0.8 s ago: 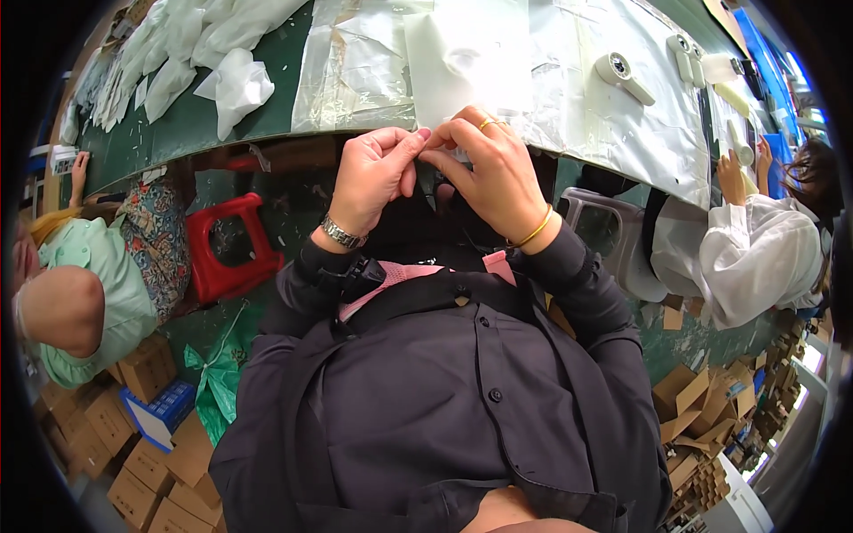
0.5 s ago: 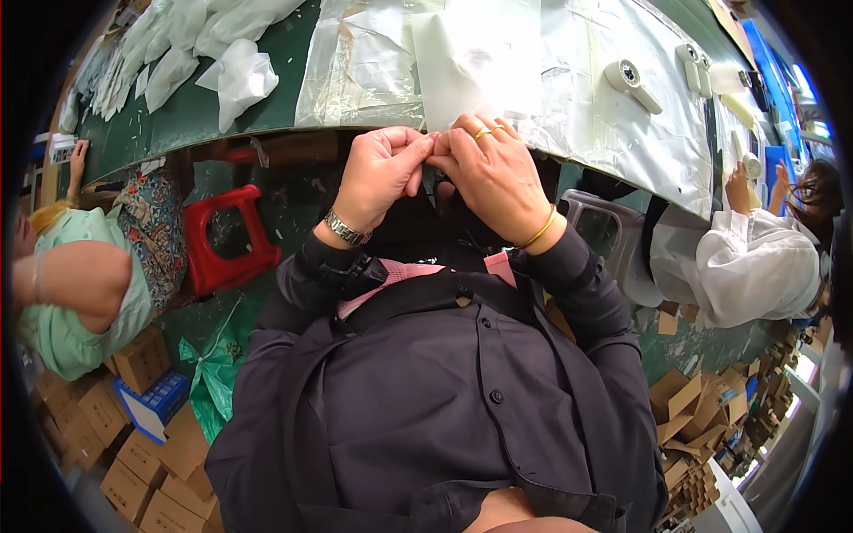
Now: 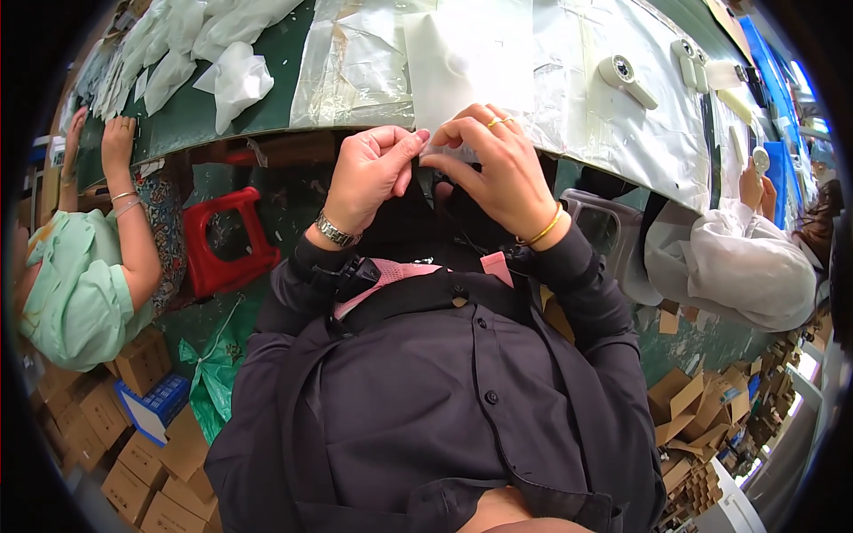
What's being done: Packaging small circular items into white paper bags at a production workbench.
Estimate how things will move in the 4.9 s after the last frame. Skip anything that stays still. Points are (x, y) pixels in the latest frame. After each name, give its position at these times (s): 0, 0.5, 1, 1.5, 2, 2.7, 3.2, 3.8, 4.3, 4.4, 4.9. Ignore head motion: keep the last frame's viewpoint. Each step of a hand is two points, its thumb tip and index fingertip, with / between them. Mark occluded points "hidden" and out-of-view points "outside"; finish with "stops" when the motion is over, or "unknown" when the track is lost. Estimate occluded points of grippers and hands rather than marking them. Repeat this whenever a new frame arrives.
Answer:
white translucent bag with a small fan inside: (449, 73) (451, 81) (431, 92) (421, 92) (432, 75) (435, 65) (432, 64) (437, 63) (400, 54) (374, 36) (299, 43)
left hand: (421, 134)/(423, 155) (419, 129)/(419, 147) (367, 136)/(367, 152) (354, 142)/(363, 105) (400, 108)/(399, 98) (406, 62)/(394, 73) (350, 52)/(343, 52) (450, 80)/(421, 36) (413, 64)/(390, 32) (361, 51)/(335, 29) (303, 67)/(273, 36)
right hand: (436, 153)/(452, 142) (443, 161)/(451, 150) (586, 142)/(580, 140) (474, 149)/(454, 127) (468, 120)/(471, 112) (468, 82)/(487, 108) (472, 83)/(484, 95) (484, 79)/(496, 74) (493, 78)/(505, 67) (492, 79)/(504, 69) (488, 79)/(498, 71)

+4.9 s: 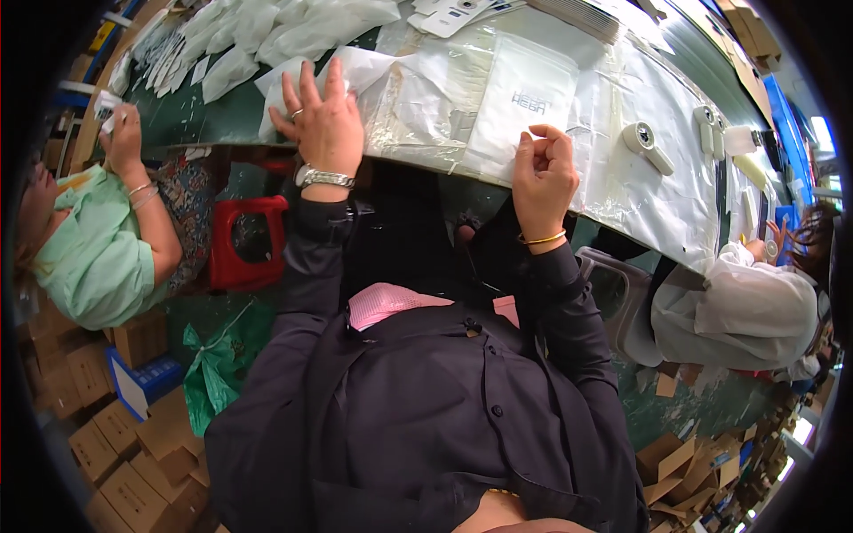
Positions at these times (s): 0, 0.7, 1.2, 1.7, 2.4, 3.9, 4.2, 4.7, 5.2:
small white handheld fan with round head: (645, 145) (645, 145) (645, 145) (644, 148) (618, 172) (561, 137) (562, 137) (564, 139) (537, 182)
left hand: (357, 95)/(335, 60) (487, 135)/(496, 111) (464, 134)/(468, 120) (486, 159)/(493, 145) (519, 193)/(530, 168) (519, 143)/(514, 128) (511, 179)/(505, 167) (408, 206)/(394, 200) (483, 163)/(479, 151)
right hand: (522, 136)/(532, 129) (541, 144)/(545, 138) (634, 161)/(641, 155) (615, 127)/(650, 135) (635, 176)/(632, 161) (565, 146)/(573, 127) (561, 145)/(574, 129) (562, 152)/(577, 132) (527, 203)/(553, 170)

